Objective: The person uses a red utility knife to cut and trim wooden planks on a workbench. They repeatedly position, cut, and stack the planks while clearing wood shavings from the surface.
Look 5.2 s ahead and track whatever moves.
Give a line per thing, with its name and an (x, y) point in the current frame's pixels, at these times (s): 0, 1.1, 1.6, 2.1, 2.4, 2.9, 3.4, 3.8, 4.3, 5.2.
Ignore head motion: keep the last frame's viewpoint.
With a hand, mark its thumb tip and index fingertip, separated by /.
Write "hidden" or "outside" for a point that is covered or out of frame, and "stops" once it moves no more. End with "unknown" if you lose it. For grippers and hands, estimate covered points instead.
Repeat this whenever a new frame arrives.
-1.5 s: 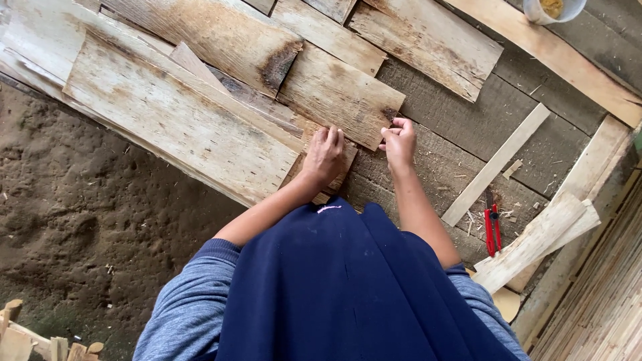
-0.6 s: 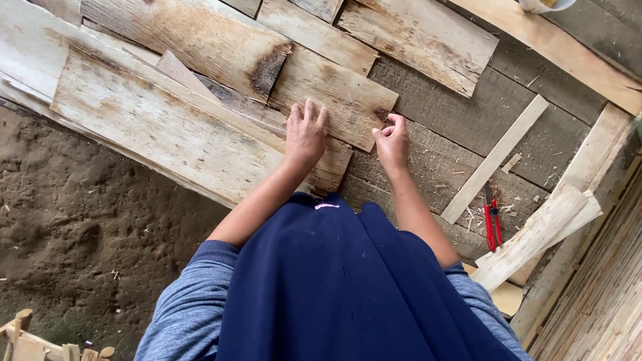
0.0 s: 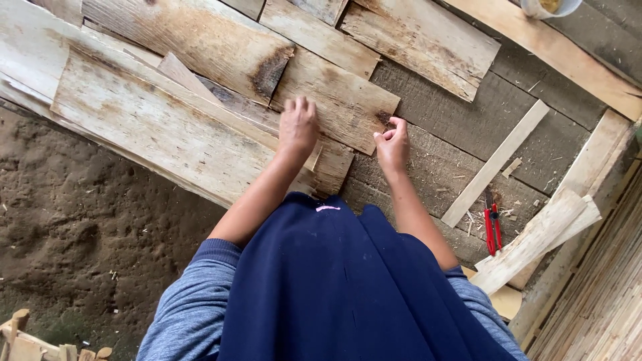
red utility knife: (492, 223) (492, 223) (492, 223) (492, 223) (489, 217) (480, 172) (330, 135) (311, 124) (303, 120) (312, 125)
left hand: (308, 127)/(309, 113) (316, 123)/(290, 77) (313, 124)/(312, 86) (395, 190)/(423, 173) (429, 239)/(462, 241) (374, 174)/(383, 170) (280, 110)/(292, 105) (289, 110)/(295, 109) (283, 102)/(287, 106) (298, 101)/(297, 100)
right hand: (375, 137)/(389, 121) (349, 139)/(350, 124) (349, 147)/(350, 134) (421, 184)/(418, 186) (482, 238)/(510, 225) (475, 181)/(485, 174) (338, 149)/(333, 134) (324, 136)/(315, 120) (314, 129)/(306, 109) (341, 130)/(325, 128)

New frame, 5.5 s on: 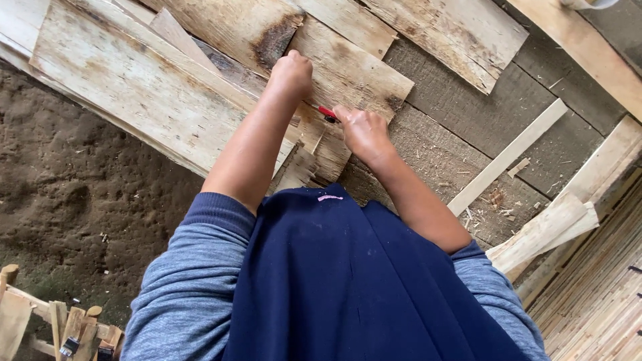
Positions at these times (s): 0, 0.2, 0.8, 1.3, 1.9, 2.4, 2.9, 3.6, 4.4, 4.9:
red utility knife: (329, 114) (331, 116) (359, 128) (327, 113) (316, 105) (337, 118) (347, 124) (370, 137) (324, 111) (311, 103)
left hand: (303, 79)/(303, 77) (308, 88)/(302, 77) (305, 85)/(299, 76) (308, 85)/(302, 77) (304, 82)/(301, 77) (304, 79)/(302, 74) (318, 104)/(301, 77) (318, 103)/(299, 75) (311, 90)/(304, 78) (313, 96)/(302, 81)
right hand: (349, 126)/(341, 118) (349, 130)/(343, 121) (372, 139)/(363, 128) (344, 121)/(334, 115) (343, 114)/(330, 112) (355, 126)/(348, 121) (367, 132)/(359, 134) (391, 147)/(379, 142) (347, 127)/(322, 100) (344, 115)/(308, 90)

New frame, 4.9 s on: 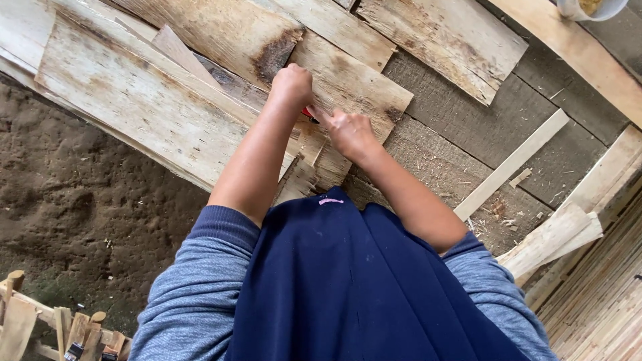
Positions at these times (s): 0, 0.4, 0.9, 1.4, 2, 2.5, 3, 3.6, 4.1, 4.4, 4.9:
red utility knife: (311, 114) (327, 122) (343, 134) (363, 147) (404, 170) (419, 111) (424, 109) (467, 152) (511, 155) (456, 134) (426, 112)
short veneer plank with dark knot: (350, 84) (351, 86) (350, 86) (349, 87) (347, 93) (342, 92) (346, 94) (398, 105) (435, 105) (378, 106) (347, 95)
left hand: (313, 106)/(302, 92) (312, 100)/(304, 87) (303, 93)/(299, 84) (303, 92)/(298, 81) (303, 93)/(299, 84) (296, 118)/(297, 106) (303, 120)/(302, 111) (355, 118)/(354, 128) (374, 201)/(359, 202) (329, 134)/(331, 130) (270, 104)/(274, 70)
right hand: (344, 126)/(307, 102) (359, 131)/(327, 113) (380, 149)/(343, 124) (394, 161)/(366, 138) (416, 179)/(402, 162) (402, 121)/(408, 121) (402, 111)/(410, 112) (444, 147)/(454, 149) (483, 148)/(493, 151) (432, 132)/(441, 133) (405, 113)/(412, 113)

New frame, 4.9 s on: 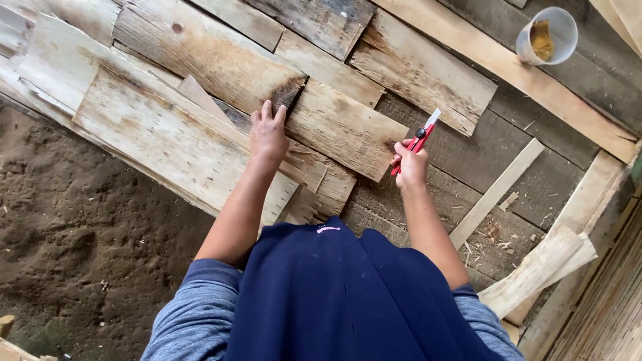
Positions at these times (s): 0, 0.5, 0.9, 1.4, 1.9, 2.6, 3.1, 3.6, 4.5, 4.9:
red utility knife: (416, 142) (412, 142) (411, 140) (409, 136) (407, 136) (396, 123) (390, 118) (390, 118) (391, 118) (400, 135)
left hand: (278, 139)/(282, 110) (318, 153)/(321, 127) (323, 159)/(321, 127) (325, 157)/(320, 126) (325, 156)/(321, 125) (343, 149)/(340, 114) (360, 133)/(355, 97) unknown
right hand: (398, 144)/(404, 144) (395, 146)/(402, 146) (394, 146)/(401, 144) (391, 147)/(400, 143) (390, 149)/(399, 144) (390, 129)/(397, 120) (389, 129)/(392, 117) (390, 128)/(393, 117) (391, 129)/(395, 117) (390, 148)/(399, 137)

